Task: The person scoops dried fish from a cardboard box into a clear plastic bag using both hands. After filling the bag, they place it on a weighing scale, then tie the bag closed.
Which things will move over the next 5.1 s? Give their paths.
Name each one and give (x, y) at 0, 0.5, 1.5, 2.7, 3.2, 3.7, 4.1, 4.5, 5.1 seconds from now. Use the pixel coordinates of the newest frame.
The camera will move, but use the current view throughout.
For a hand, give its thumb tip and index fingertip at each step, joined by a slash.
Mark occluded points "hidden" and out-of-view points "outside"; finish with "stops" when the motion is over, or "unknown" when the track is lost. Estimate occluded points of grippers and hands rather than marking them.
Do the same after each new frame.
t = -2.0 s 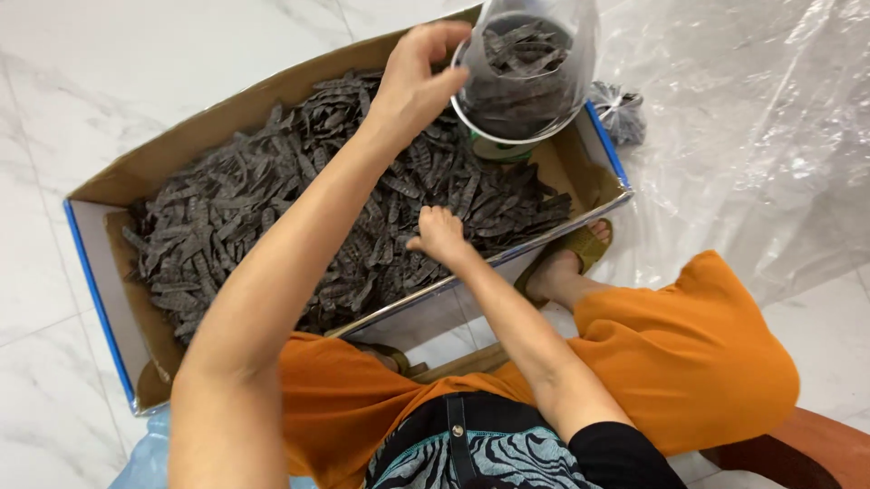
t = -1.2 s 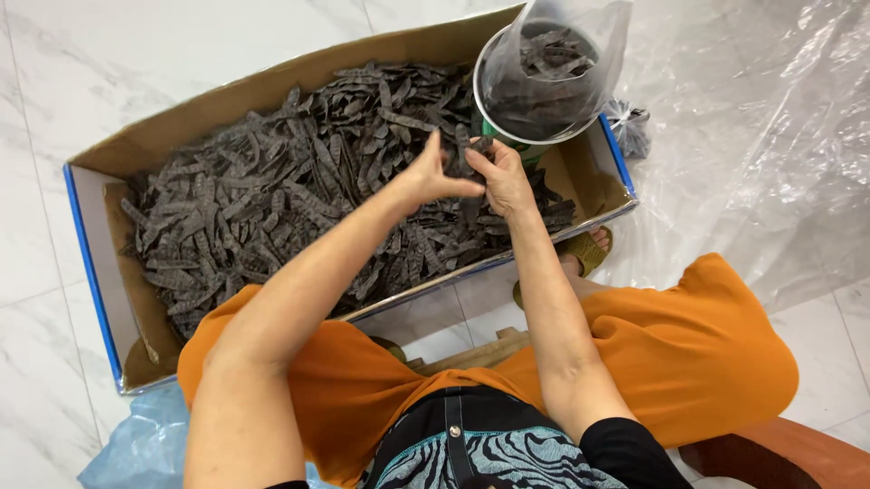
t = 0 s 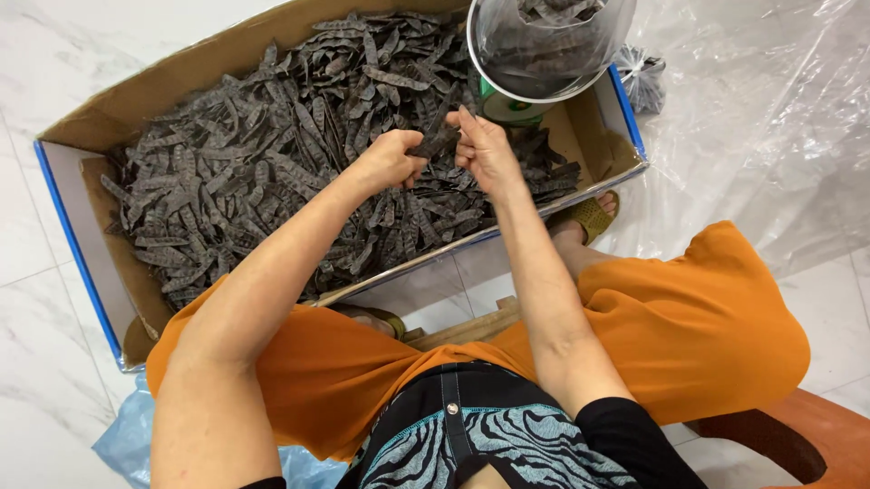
clear plastic bag of dried fish: (548, 38) (548, 38) (548, 38) (534, 5) (539, 0) stops
handful of dark dried fish: (438, 140) (433, 124) (467, 160) outside hidden hidden hidden hidden hidden
handful of dark dried fish: hidden hidden hidden hidden hidden hidden (414, 202) (414, 164) (435, 138)
left hand: (422, 165)/(421, 161) (398, 123)/(399, 123) (450, 218)/(446, 156) (504, 9)/outside outside (412, 217)/(430, 192) (410, 206)/(420, 202) (399, 166)/(406, 155) (430, 144)/(430, 133)
right hand: (464, 111)/(449, 122) (458, 130)/(462, 146) (478, 136)/(474, 134) outside unknown

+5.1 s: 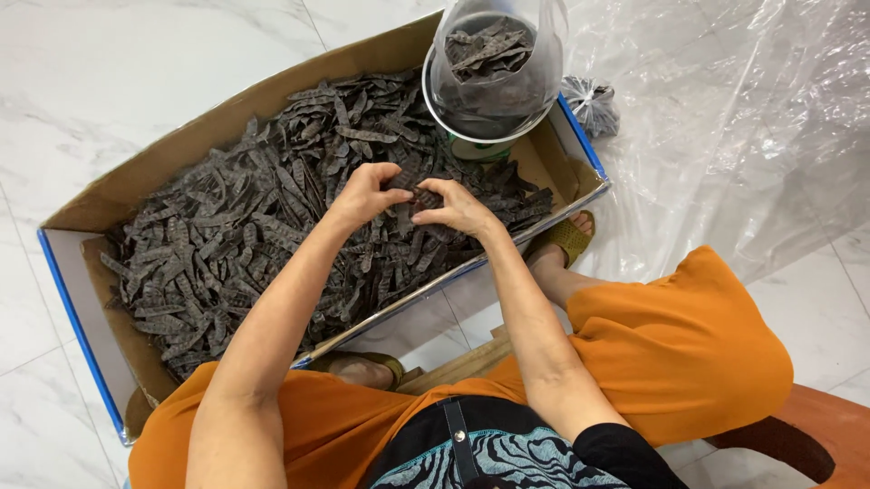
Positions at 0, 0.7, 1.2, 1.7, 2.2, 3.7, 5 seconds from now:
clear plastic bag of dried fish: (496, 68) (496, 68) (482, 62) (484, 53) (442, 38) (348, 263) (321, 259)
handful of dark dried fish: (412, 190) (447, 137) outside hidden hidden hidden hidden
left hand: (408, 196)/(407, 185) (410, 155)/(430, 125) (445, 28)/(435, 3) (442, 25)/outside (354, 38)/outside (328, 248)/(322, 239) (310, 237)/(307, 243)
right hand: (415, 220)/(414, 200) (436, 138)/(438, 128) outside outside outside (322, 221)/(312, 215) (322, 234)/(318, 235)

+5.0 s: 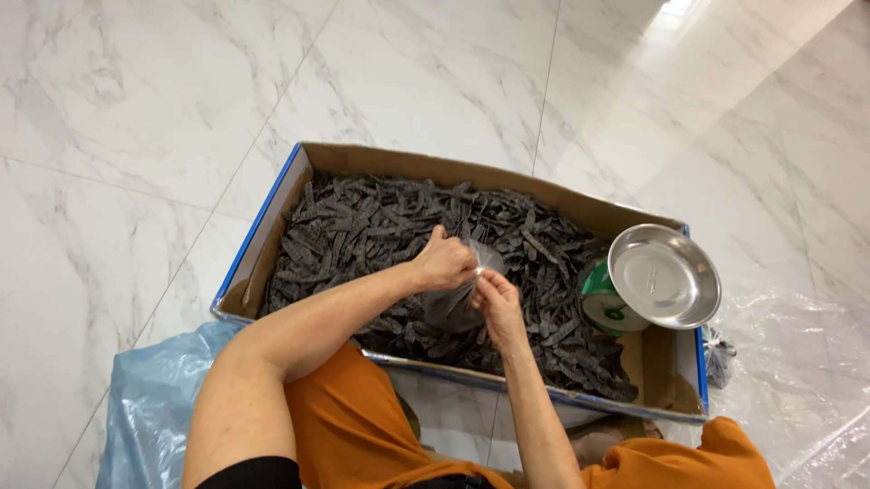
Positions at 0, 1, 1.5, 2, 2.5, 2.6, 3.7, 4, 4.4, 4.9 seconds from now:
clear plastic bag of dried fish: (458, 295) (445, 303) (447, 304) (455, 311) (455, 312) (455, 313) (456, 315) (455, 314) (454, 308) (463, 299)
left hand: (469, 275)/(462, 277) (452, 268)/(448, 269) (472, 280)/(476, 279) (469, 291)/(472, 292) (470, 288)/(475, 277) (468, 288)/(472, 279) (466, 292)/(464, 290) (467, 290)/(467, 284) (472, 279)/(468, 278) (465, 288)/(469, 287)
right hand: (480, 279)/(476, 278) (471, 296)/(476, 297) (475, 296)/(479, 292) (470, 298)/(482, 279) (479, 286)/(483, 273) (478, 288)/(481, 279) (474, 293)/(472, 289) stops

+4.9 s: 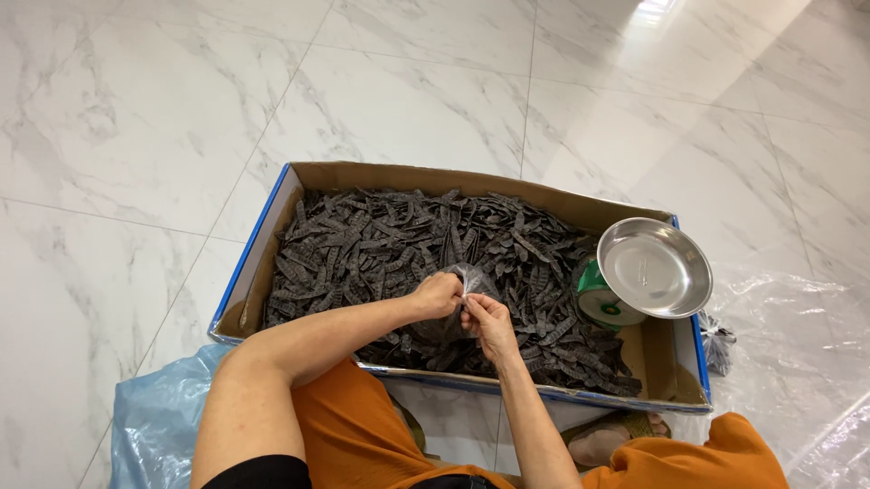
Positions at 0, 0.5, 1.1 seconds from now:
left hand: (457, 299)/(460, 298) (456, 296)/(456, 298) (515, 321)/(519, 305)
right hand: (470, 298)/(464, 300) (467, 297)/(468, 298) (461, 315)/(461, 308)

